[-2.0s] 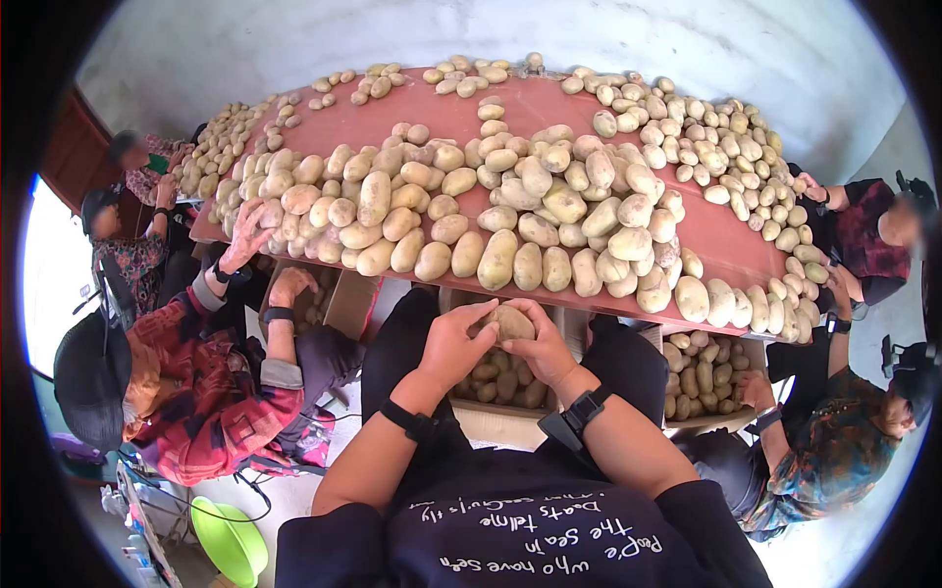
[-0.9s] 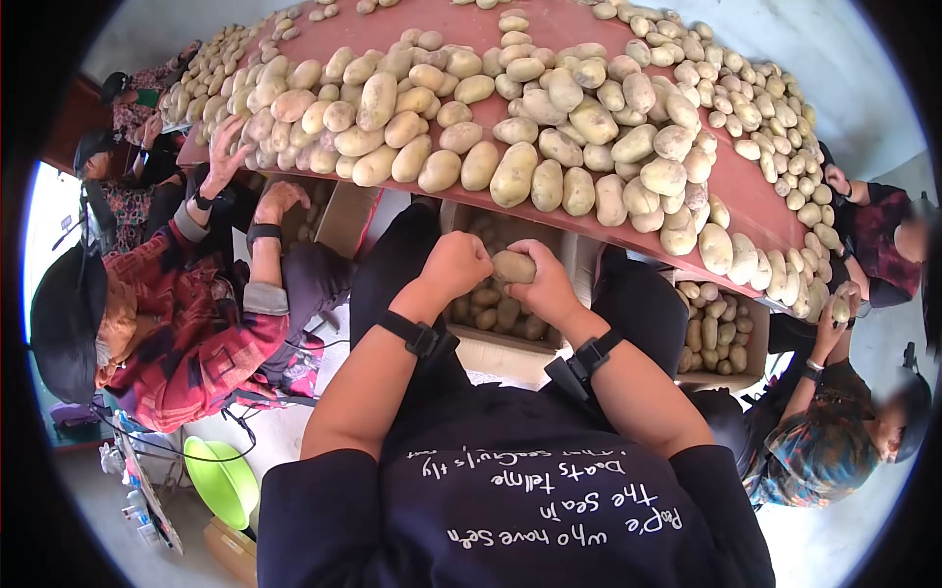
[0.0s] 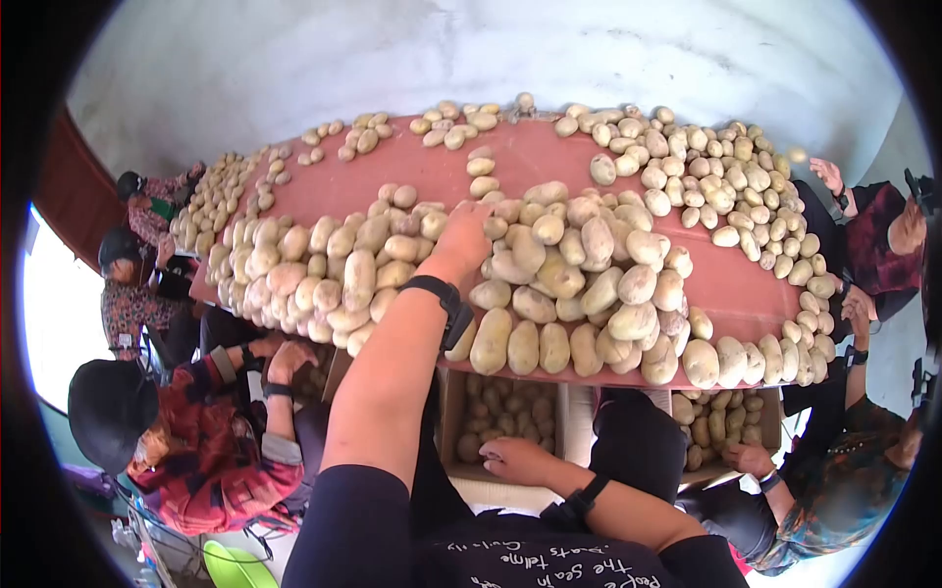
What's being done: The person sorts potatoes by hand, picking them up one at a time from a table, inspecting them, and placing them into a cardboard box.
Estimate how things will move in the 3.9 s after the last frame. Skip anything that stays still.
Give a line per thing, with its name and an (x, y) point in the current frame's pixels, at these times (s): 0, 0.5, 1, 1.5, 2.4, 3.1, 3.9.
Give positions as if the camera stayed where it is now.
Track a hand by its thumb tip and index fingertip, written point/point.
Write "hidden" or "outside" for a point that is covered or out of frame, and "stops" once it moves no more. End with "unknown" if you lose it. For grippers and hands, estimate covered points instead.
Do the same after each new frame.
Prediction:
oblong yellow potato: hidden (458, 230) (470, 384) (493, 415) hidden hidden hidden
oval tan potato: hidden hidden hidden hidden hidden (511, 266) (500, 392)
left hand: (482, 237)/(493, 207) (453, 229)/(455, 220) (462, 403)/(458, 373) (483, 436)/(480, 402) (509, 307)/(498, 268) (521, 294)/(505, 241) (481, 429)/(514, 349)
right hand: (486, 465)/(484, 455) (484, 465)/(481, 453) (500, 419)/(479, 418) (504, 426)/(498, 389) (497, 464)/(500, 454) (494, 450)/(495, 437) (531, 391)/(503, 393)

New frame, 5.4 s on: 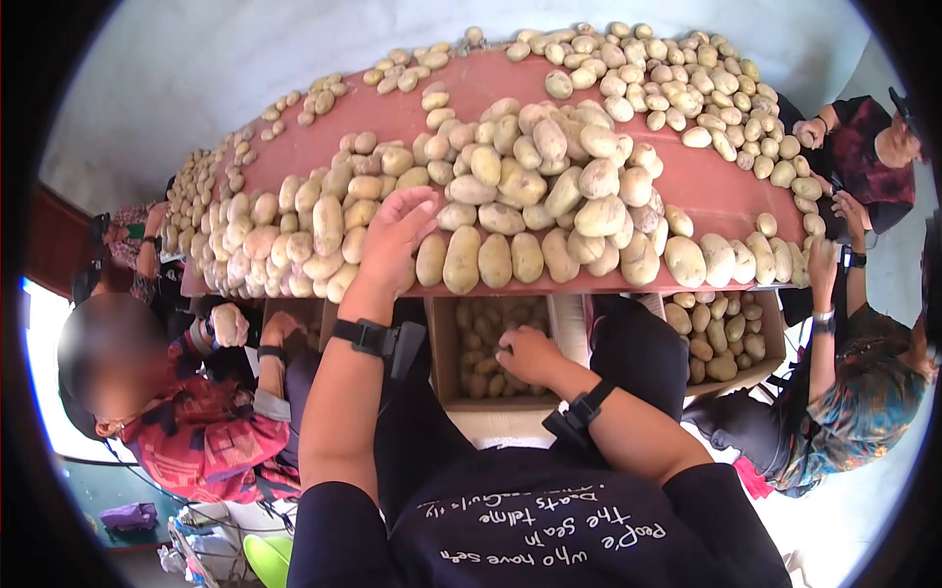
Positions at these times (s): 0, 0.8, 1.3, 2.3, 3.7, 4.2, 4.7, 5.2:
oval yellow potato: (487, 165) (480, 154) (457, 305) hidden hidden hidden hidden hidden
oblong pale potato: (471, 190) (471, 190) (471, 190) (468, 187) (458, 342) (477, 342) (466, 337) (479, 347)
left hand: (428, 203)/(429, 193) (493, 180)/(478, 142) (469, 341)/(457, 278) (461, 217)/(457, 187) (465, 359)/(453, 329) (471, 342)/(472, 336) (467, 344)/(464, 334) (486, 360)/(477, 341)
right hand: (500, 357)/(504, 347) (490, 378)/(495, 370) (491, 315)/(473, 323) (491, 386)/(495, 376) (481, 341)/(462, 340) (478, 340)/(469, 324) (475, 334)/(469, 325) (484, 317)/(484, 332)

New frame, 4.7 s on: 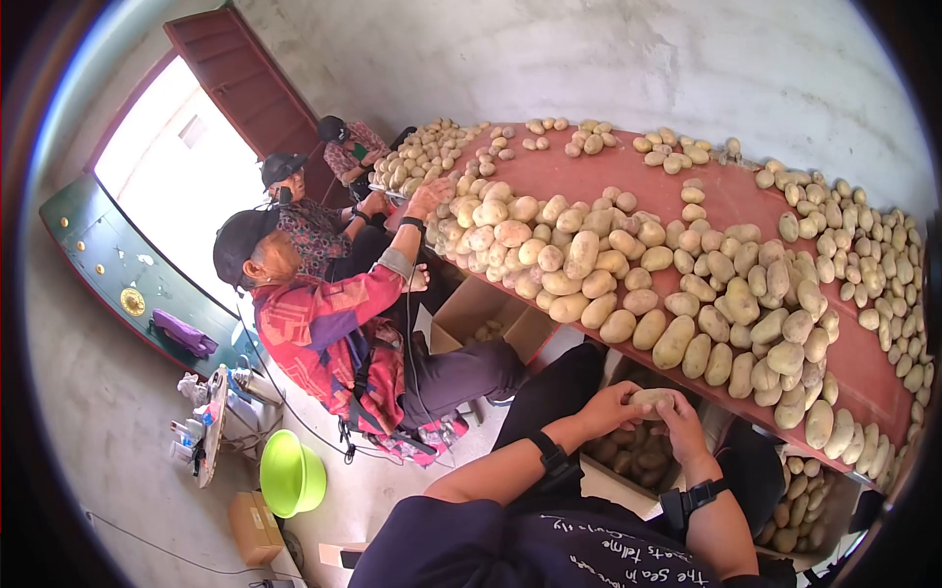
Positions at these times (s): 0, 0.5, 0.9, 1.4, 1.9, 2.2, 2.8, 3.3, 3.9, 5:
oblong pale potato: (652, 401) (654, 414) (658, 414) (655, 417) (657, 393) (656, 396) (633, 395) hidden hidden hidden
oval tan potato: (681, 304) (681, 304) (681, 304) (681, 304) (681, 304) (681, 304) (681, 304) (681, 304) hidden (643, 433)
left hand: (649, 407)/(645, 399) (652, 427)/(650, 410) (657, 429)/(657, 408) (657, 400)/(657, 409) (643, 408)/(645, 377) (642, 400)/(645, 391) (633, 402)/(630, 387) (656, 356)/(650, 355) (694, 308)/(681, 301) (633, 431)/(636, 426)
right hand: (661, 402)/(656, 394) (672, 393)/(662, 406) (677, 392)/(662, 405) (675, 394)/(661, 407) (664, 398)/(661, 381) (662, 401)/(662, 381) (658, 404)/(660, 395) (633, 431)/(633, 429) (635, 433)/(634, 428) (635, 445)/(637, 416)

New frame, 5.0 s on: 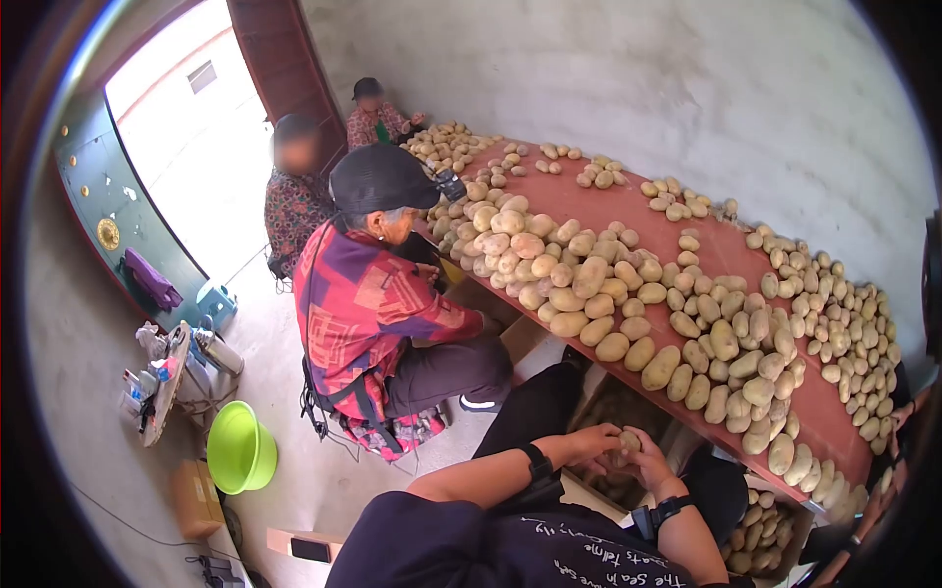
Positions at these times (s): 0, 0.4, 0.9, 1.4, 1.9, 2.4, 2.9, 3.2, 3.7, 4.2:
oval tan potato: (627, 445) (629, 447) (627, 424) (631, 429) (650, 448) hidden hidden hidden hidden hidden
pinkish oblong potato: (760, 323) (760, 323) (760, 323) (760, 323) (760, 323) (760, 323) (761, 323) (758, 319) (666, 358) (644, 430)
left hand: (625, 440)/(623, 438) (613, 440)/(612, 440) (606, 416)/(624, 434) (610, 419)/(619, 413) (557, 383)/(573, 386) (670, 314)/(677, 310) (750, 339)/(777, 314) (758, 327)/(772, 304) (672, 336)/(671, 354) (640, 365)/(637, 374)
right hand: (623, 453)/(625, 428) (634, 443)/(636, 425) (627, 434)/(645, 395) (633, 427)/(639, 405) (659, 441)/(663, 435) (606, 422)/(599, 422) (600, 417)/(596, 419) (604, 414)/(598, 416) (673, 378)/(649, 374) (635, 445)/(640, 424)

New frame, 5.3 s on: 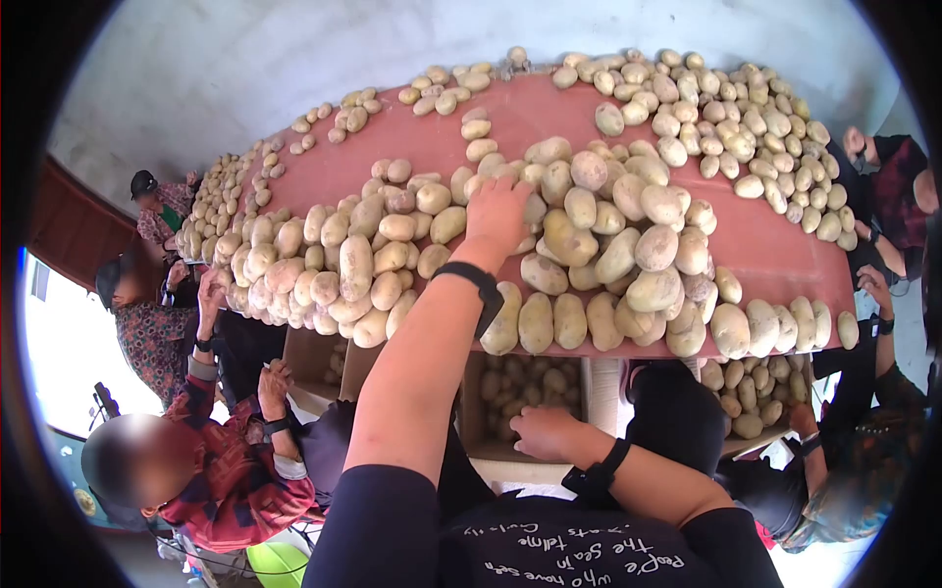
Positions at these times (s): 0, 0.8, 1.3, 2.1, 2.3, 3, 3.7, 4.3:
small pale potato: hidden (505, 388) (524, 399) hidden hidden hidden hidden hidden
long tan potato: (509, 241) (509, 241) (509, 241) (515, 241) (513, 246) (481, 336) (506, 403) hidden
left hand: (521, 226)/(524, 192) (495, 386)/(502, 388) (467, 333)/(468, 331) (507, 257)/(507, 225) (509, 264)/(503, 236) (457, 328)/(480, 330) (442, 362)/(444, 331) (481, 226)/(465, 190)
right hand: (520, 447)/(523, 434) (505, 405)/(491, 369) (518, 422)/(517, 385) (517, 432)/(514, 421) (516, 437)/(516, 424) (505, 405)/(498, 400) (507, 416)/(504, 394) (511, 451)/(514, 437)

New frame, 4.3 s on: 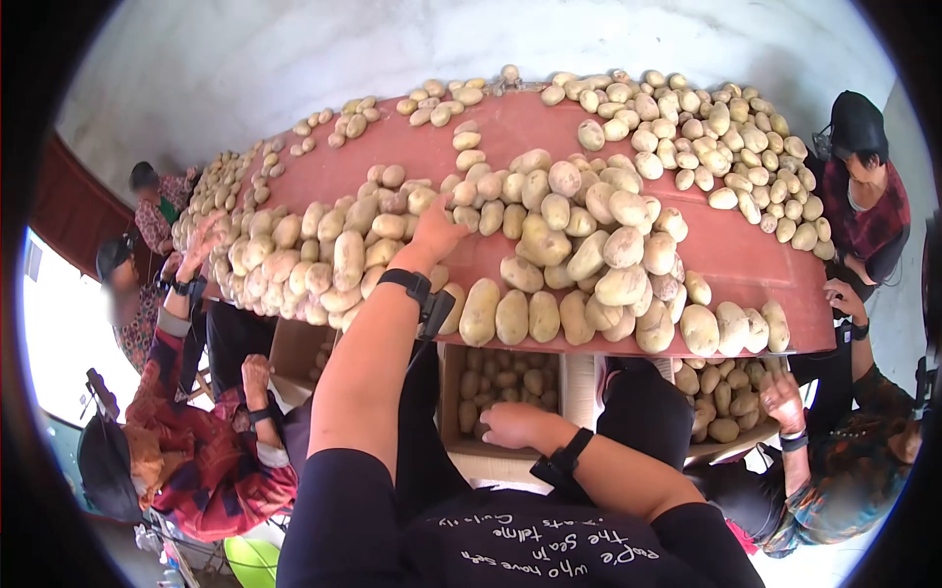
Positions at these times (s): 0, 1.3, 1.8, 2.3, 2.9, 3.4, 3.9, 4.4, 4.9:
oblong yellow potato: (467, 219) (467, 219) (467, 219) (467, 217) (465, 237) (445, 290) (472, 360) (475, 357) (482, 357)
left hand: (466, 227)/(453, 194) (474, 402)/(476, 380) (430, 280)/(432, 268) (472, 233)/(468, 201) (464, 259)/(468, 221) (438, 289)/(442, 269) (457, 349)/(468, 352) (457, 356)/(466, 363) (466, 366)/(468, 364)
right hand: (487, 440)/(490, 428) (482, 380)/(468, 380) (496, 396)/(499, 386) (492, 432)/(497, 422) (494, 435)/(498, 424) (476, 392)/(466, 382) (484, 384)/(472, 349) (494, 365)/(470, 347) (494, 361)/(470, 346)

